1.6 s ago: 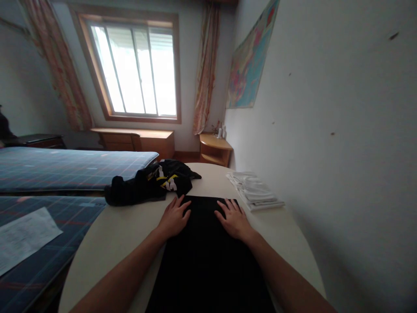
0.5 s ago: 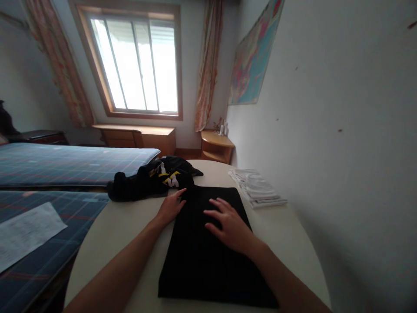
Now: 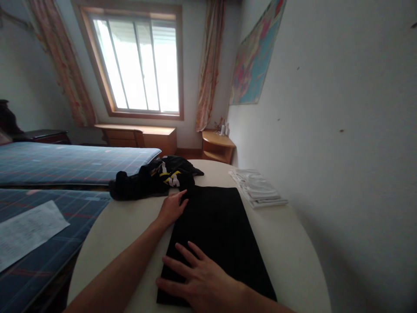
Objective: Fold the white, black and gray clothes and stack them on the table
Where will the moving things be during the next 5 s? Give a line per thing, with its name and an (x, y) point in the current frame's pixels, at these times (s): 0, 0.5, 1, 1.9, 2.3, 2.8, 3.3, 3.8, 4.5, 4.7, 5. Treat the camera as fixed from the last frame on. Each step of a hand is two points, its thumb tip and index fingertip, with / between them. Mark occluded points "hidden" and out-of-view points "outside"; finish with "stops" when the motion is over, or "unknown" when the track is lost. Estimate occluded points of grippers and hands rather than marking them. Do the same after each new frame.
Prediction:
plain black garment: (212, 239) (212, 239) (212, 239) (214, 239) (213, 238) (216, 242) (219, 258) (216, 265) stops
left hand: (186, 199)/(187, 190) (186, 204)/(192, 194) (198, 216)/(195, 201) (187, 202)/(191, 182) (188, 196)/(189, 184) (187, 205)/(193, 198) (169, 245)/(177, 236) (177, 291)/(175, 281) (209, 249)/(210, 222) (197, 226)/(197, 220) (194, 222)/(191, 222)
right hand: (175, 311)/(155, 287) (203, 271)/(196, 231) (221, 222)/(222, 207) (236, 203)/(234, 188) (232, 195)/(232, 190) (238, 209)/(233, 189) (265, 251)/(240, 233) (264, 306)/(254, 293) (211, 278)/(207, 236) (210, 275)/(206, 238) (211, 219)/(211, 214)

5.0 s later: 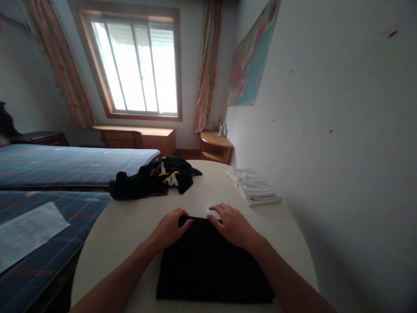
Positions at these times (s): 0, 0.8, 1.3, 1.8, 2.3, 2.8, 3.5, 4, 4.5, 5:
plain black garment: (210, 258) (215, 237) (216, 237) (219, 237) (223, 233) (230, 237) (242, 194) (253, 175) (252, 181) (256, 180)
left hand: (192, 219)/(189, 220) (190, 217)/(186, 198) (190, 220)/(189, 202) (190, 219)/(192, 201) (193, 222)/(191, 201) (195, 219)/(199, 202) (193, 222)/(197, 210) (192, 223)/(197, 211) stops
right hand: (208, 216)/(208, 212) (215, 209)/(220, 208) (216, 210)/(221, 208) (218, 210)/(219, 205) (226, 205)/(228, 202) (227, 208)/(228, 204) (241, 173)/(243, 169) (253, 158)/(257, 157) (255, 170)/(259, 166) (243, 177)/(248, 172)

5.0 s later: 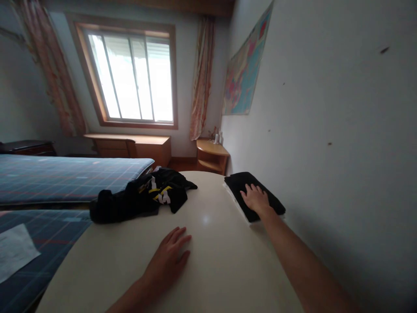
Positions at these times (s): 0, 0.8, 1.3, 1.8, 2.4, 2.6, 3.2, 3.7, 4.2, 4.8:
black T-shirt with yellow and white print: (162, 192) (162, 192) (162, 192) (161, 194) (180, 213) (189, 214) (191, 218) (192, 222) (194, 225) (192, 222)
left hand: (184, 251)/(191, 238) (185, 253)/(191, 238) (183, 240)/(187, 224) (172, 214)/(172, 204) (197, 240)/(207, 234) (183, 226)/(185, 208) (186, 229)/(185, 216) (184, 226)/(187, 212) (184, 224)/(185, 221) (194, 230)/(196, 226)
right hand: (240, 191)/(246, 186) (213, 226)/(216, 213) (213, 226)/(216, 214) (213, 226)/(216, 214) (208, 232)/(206, 227) (212, 225)/(213, 224) (223, 220)/(224, 218) (214, 228)/(210, 213) (214, 227)/(215, 224) (206, 238)/(202, 215)

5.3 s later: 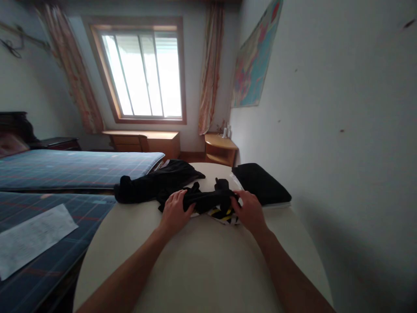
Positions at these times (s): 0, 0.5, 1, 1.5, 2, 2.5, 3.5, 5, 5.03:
black T-shirt with yellow and white print: (206, 203) (206, 206) (216, 205) (212, 209) (217, 210) (217, 218) (211, 211) (223, 226) (222, 226)
left hand: (194, 203)/(189, 191) (200, 210)/(201, 200) (195, 213)/(199, 206) (189, 194)/(190, 194) (199, 225)/(204, 205) (190, 198)/(188, 190) (185, 193)/(180, 188) (205, 229)/(208, 205) (204, 226)/(208, 206)
right hand: (233, 197)/(232, 193) (222, 210)/(222, 199) (245, 194)/(248, 183) (230, 202)/(226, 201) (230, 202)/(230, 198) (242, 193)/(237, 191) (235, 199)/(233, 196) (237, 196)/(237, 192) (237, 197)/(239, 192)

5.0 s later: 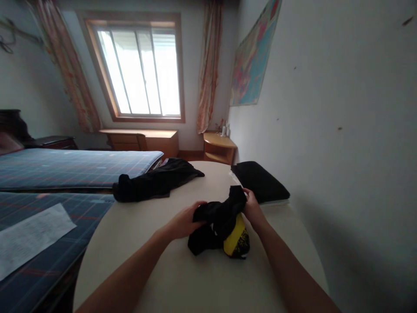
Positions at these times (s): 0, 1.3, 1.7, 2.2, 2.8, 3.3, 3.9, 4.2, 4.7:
black T-shirt with yellow and white print: (222, 223) (212, 213) (212, 214) (211, 214) (213, 212) (212, 209) (208, 206) stops
left hand: (204, 223)/(208, 204) (189, 199)/(180, 185) (189, 208)/(193, 205) (173, 194)/(175, 189) (200, 220)/(205, 222) (185, 195)/(188, 193) (178, 194)/(177, 186) (165, 188)/(166, 185) (174, 204)/(183, 187)
right hand: (236, 194)/(238, 190) (228, 201)/(235, 190) (231, 204)/(229, 200) (242, 198)/(238, 185) (237, 204)/(235, 203) (245, 195)/(242, 193) (242, 201)/(240, 186) (256, 188)/(252, 183) (238, 208)/(244, 201)

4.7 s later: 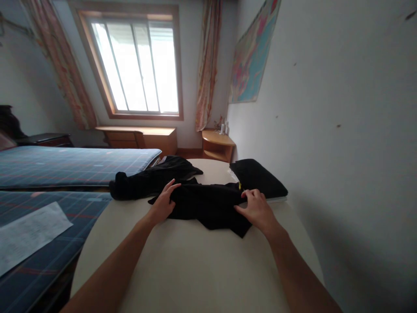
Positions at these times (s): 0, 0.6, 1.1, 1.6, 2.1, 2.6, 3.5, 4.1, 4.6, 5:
black T-shirt with yellow and white print: (206, 203) (205, 200) (204, 197) (205, 198) (205, 197) (206, 197) (211, 235) (211, 245) (205, 247) (201, 256)
left hand: (172, 201)/(181, 184) (167, 186)/(163, 182) (170, 191)/(168, 183) (191, 209)/(193, 205) (195, 208)/(196, 209) (195, 209)/(197, 209) (202, 237)/(203, 237) (191, 260)/(191, 254) (187, 221)/(187, 204) (176, 202)/(174, 199)
right hand: (237, 205)/(242, 199) (247, 191)/(247, 189) (242, 197)/(242, 187) (220, 215)/(218, 210) (222, 209)/(221, 211) (216, 218)/(217, 211) (226, 277)/(223, 282) outside (224, 250)/(218, 228) (221, 251)/(217, 241)

